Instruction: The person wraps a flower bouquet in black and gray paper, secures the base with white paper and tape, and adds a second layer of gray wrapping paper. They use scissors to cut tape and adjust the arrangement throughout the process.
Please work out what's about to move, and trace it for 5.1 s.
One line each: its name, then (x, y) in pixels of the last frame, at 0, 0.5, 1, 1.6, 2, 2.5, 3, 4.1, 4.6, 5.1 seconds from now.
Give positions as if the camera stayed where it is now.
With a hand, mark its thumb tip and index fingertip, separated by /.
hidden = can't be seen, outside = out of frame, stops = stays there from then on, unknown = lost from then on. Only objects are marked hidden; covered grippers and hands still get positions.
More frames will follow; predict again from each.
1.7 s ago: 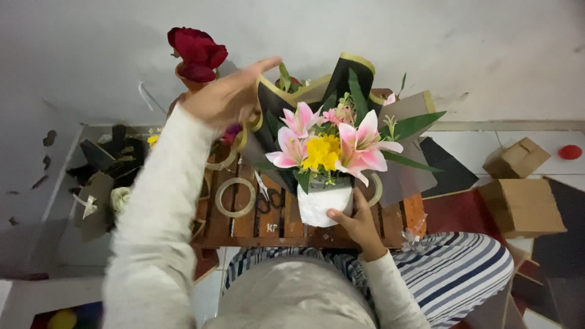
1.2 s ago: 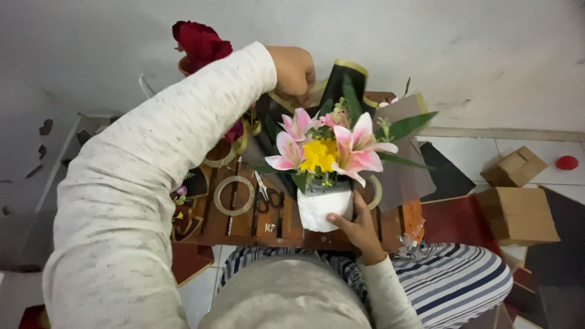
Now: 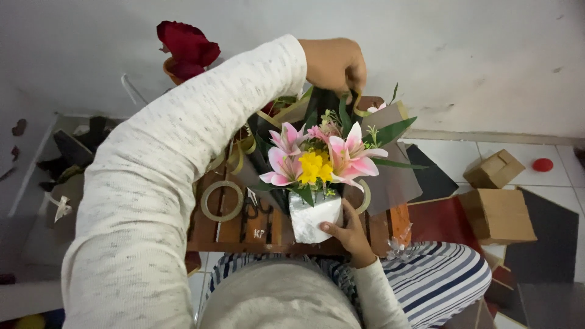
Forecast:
pink lily bouquet in black and gray wrap: (316, 168) (311, 169) (320, 160) (321, 147) (322, 142) (318, 136) (329, 151) (258, 147) (249, 149) (249, 149)
left hand: (344, 87)/(358, 98) (388, 107)/(390, 100) unknown
right hand: (322, 224)/(327, 199) (319, 225)/(323, 200) (319, 221)/(328, 199) (311, 213)/(327, 185) (312, 208)/(335, 181) (341, 200)/(352, 176) (373, 182)/(379, 164) (285, 223)/(286, 199) (368, 185)/(364, 168) (541, 194)/(539, 202)

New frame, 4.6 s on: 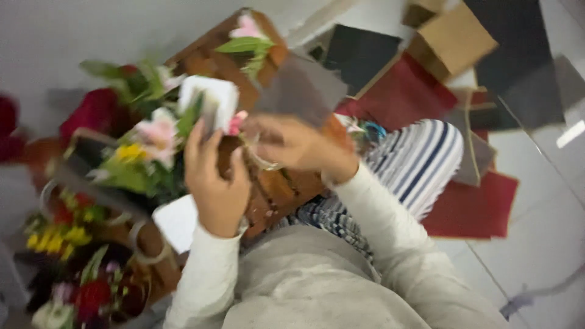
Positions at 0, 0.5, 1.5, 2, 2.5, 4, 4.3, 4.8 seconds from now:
translucent gray sheet with gold edge: hidden hidden hidden hidden hidden (498, 32) outside (317, 120)
dark red sheet with gold edge: (407, 96) (407, 96) (407, 96) (407, 96) (566, 47) (457, 124) stops
left hand: (237, 145)/(222, 126) (418, 46)/(421, 31) (346, 52)/(335, 42) (366, 12)/(370, 9) outside (366, 22)/(375, 17) (383, 29)/(400, 4) (239, 184)/(250, 129)
right hand: (249, 147)/(239, 128) outside/(468, 11) (397, 136)/(404, 125) (370, 133)/(368, 131) (482, 81)/(492, 68) (539, 25)/(529, 22) outside (275, 86)/(290, 74)

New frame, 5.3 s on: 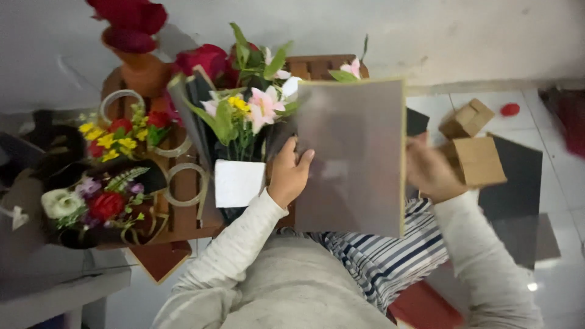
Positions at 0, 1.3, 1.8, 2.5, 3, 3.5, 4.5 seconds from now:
translucent gray sheet with gold edge: (350, 157) (344, 178) (351, 169) (347, 180) (335, 174) (336, 171) (319, 146)
left hand: (313, 149)/(301, 136) (326, 200)/(331, 192) (340, 204)/(331, 187) (341, 220)/(335, 195) (326, 216)/(331, 212) (319, 194)/(316, 205) (297, 178)/(294, 176)
right hand: (411, 137)/(379, 137) (335, 218)/(330, 202) (337, 210)/(339, 191) (377, 210)/(379, 183) (334, 236)/(320, 206) (326, 240)/(336, 197) (336, 170)/(335, 170)

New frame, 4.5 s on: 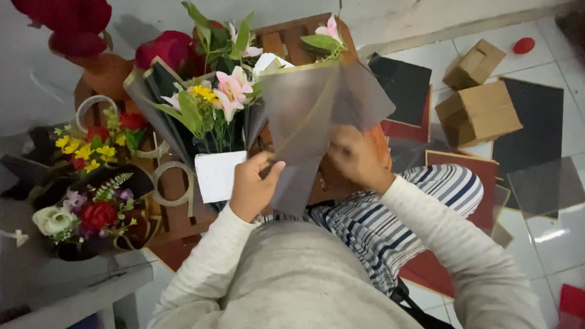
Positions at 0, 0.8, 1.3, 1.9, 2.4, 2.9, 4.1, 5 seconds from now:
translucent gray sheet with gold edge: (300, 128) (314, 140) (314, 143) (327, 142) (327, 141) (321, 134) stops
thick yellowish tape roll: hidden (351, 140) (322, 153) (334, 155) (334, 129) stops
thin clear tape roll: (173, 183) (173, 183) (173, 183) (173, 183) (173, 183) (173, 183) (276, 166) (274, 182)
left hand: (283, 164)/(280, 163) (296, 161)/(290, 172) (298, 172)/(283, 147) (305, 169)/(306, 147) (305, 169)/(307, 142) (192, 206)/(206, 188) (293, 208)/(295, 213) (240, 177)/(244, 182)
right hand: (325, 150)/(323, 151) (346, 165)/(347, 168) (320, 175)/(322, 174) (331, 179)/(332, 174) (333, 152)/(337, 147) (303, 170)/(296, 160) (279, 189)/(272, 158) (288, 187)/(271, 189)

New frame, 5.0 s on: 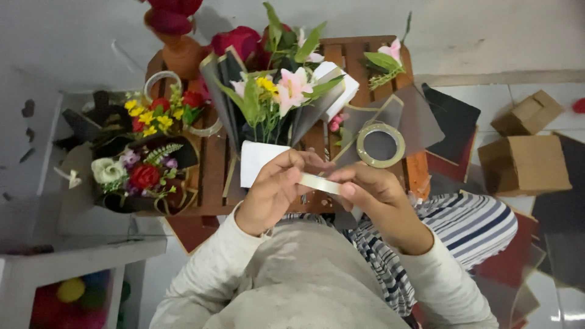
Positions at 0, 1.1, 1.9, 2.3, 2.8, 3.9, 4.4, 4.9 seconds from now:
thin clear tape roll: (319, 182) (319, 188) (320, 191) (321, 176) (323, 184) (329, 184) (325, 186) (329, 194)
left hand: (298, 167)/(297, 173) (319, 193)/(307, 199) (284, 191)/(295, 197) (300, 179)/(314, 181) (301, 181)/(295, 183) (308, 180)/(311, 195) (319, 195)/(315, 201) (305, 195)/(320, 203)
right hand: (343, 186)/(325, 185) (330, 195)/(329, 203) (357, 183)/(338, 195) (347, 170)/(339, 179) (350, 184)/(326, 182) (351, 180)/(333, 184) (348, 187)/(331, 188) (355, 192)/(332, 191)

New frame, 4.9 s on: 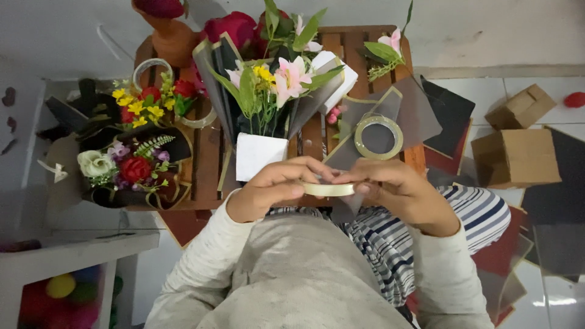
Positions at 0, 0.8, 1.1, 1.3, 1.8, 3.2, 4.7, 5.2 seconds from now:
left hand: (306, 188)/(321, 197) (307, 185)/(315, 193) (301, 180)/(310, 190) (295, 177)/(304, 190) (331, 189)/(329, 200) (330, 193)/(322, 202) (326, 200)/(315, 203) (322, 196)/(313, 199)
right hand: (357, 185)/(333, 184) (349, 197)/(334, 198) (356, 191)/(333, 189) (348, 187)/(332, 190) (348, 183)/(334, 182) (346, 197)/(339, 197) (339, 198)/(331, 196) (339, 196)/(324, 198)

